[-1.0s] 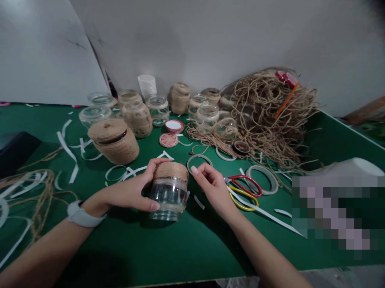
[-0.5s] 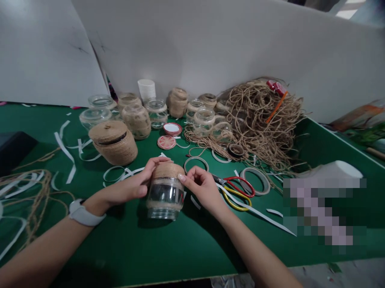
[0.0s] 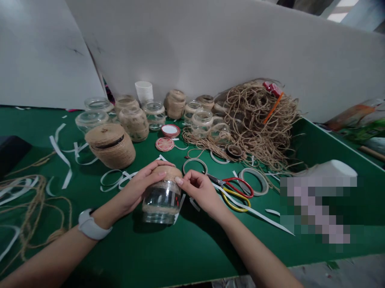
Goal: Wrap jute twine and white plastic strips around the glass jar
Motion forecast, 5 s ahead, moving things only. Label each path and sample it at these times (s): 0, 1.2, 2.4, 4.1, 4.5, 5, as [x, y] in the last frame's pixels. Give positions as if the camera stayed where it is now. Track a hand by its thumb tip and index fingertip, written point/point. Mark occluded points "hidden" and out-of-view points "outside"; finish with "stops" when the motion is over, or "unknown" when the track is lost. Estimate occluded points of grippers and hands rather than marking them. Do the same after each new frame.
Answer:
glass jar partly wrapped in twine: [162, 195] [164, 199] [162, 202] [162, 202] [159, 201] [156, 203]
strand of jute twine: [179, 180] [227, 161] [261, 138] hidden [236, 90] [221, 120]
right hand: [176, 179]/[186, 187] [226, 160]/[227, 164] [278, 129]/[278, 132] unknown

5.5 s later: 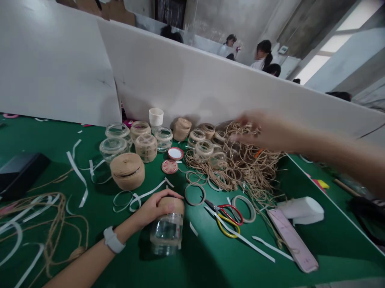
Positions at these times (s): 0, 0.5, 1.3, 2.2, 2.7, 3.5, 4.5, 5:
strand of jute twine: [215, 167] [209, 172] [234, 170] [290, 101] [253, 136] [186, 200] [181, 209] [180, 210]

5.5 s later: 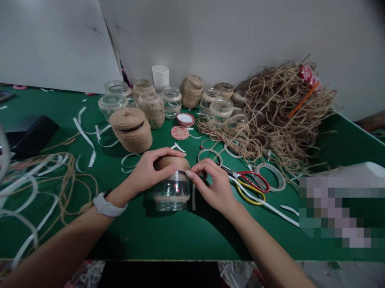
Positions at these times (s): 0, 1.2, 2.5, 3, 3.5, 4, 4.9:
left hand: [179, 165]/[184, 158] [178, 163]/[183, 164] [183, 163]/[186, 158] [183, 166]/[185, 160] [183, 169]/[191, 162] [187, 171]/[185, 164] [183, 168]/[187, 160]

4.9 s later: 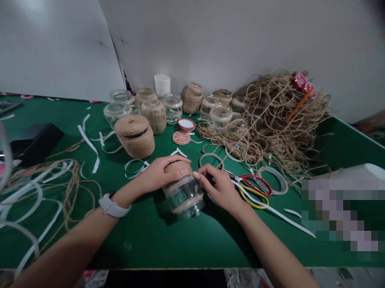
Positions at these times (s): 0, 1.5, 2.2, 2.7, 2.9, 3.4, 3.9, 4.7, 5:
left hand: [187, 172]/[190, 164] [186, 172]/[194, 168] [184, 165]/[192, 162] [185, 167]/[189, 169] [184, 165]/[189, 168] [178, 163]/[187, 167] [181, 162]/[188, 166] [189, 170]/[190, 168] [187, 174]/[190, 169]

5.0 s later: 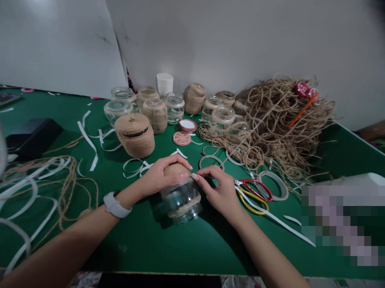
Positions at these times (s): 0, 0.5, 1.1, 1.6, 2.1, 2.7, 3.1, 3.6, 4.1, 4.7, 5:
left hand: [187, 176]/[189, 171] [181, 177]/[186, 175] [186, 165]/[190, 168] [183, 163]/[189, 166] [177, 162]/[189, 168] [182, 163]/[189, 167] [190, 177]/[192, 173] [184, 174]/[189, 170] [188, 177]/[191, 171] [185, 177]/[191, 173] [184, 178]/[190, 174]

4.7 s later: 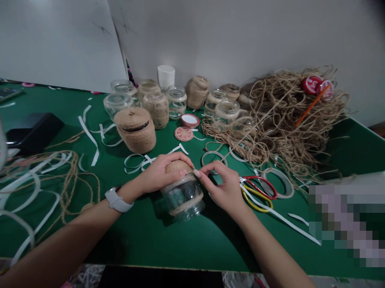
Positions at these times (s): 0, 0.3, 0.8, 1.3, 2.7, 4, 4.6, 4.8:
left hand: [186, 173]/[192, 169] [185, 174]/[192, 170] [190, 179]/[198, 172] [187, 177]/[194, 164] [190, 165]/[194, 169] [189, 173]/[195, 167] [188, 174]/[194, 168] [187, 175]/[195, 170]

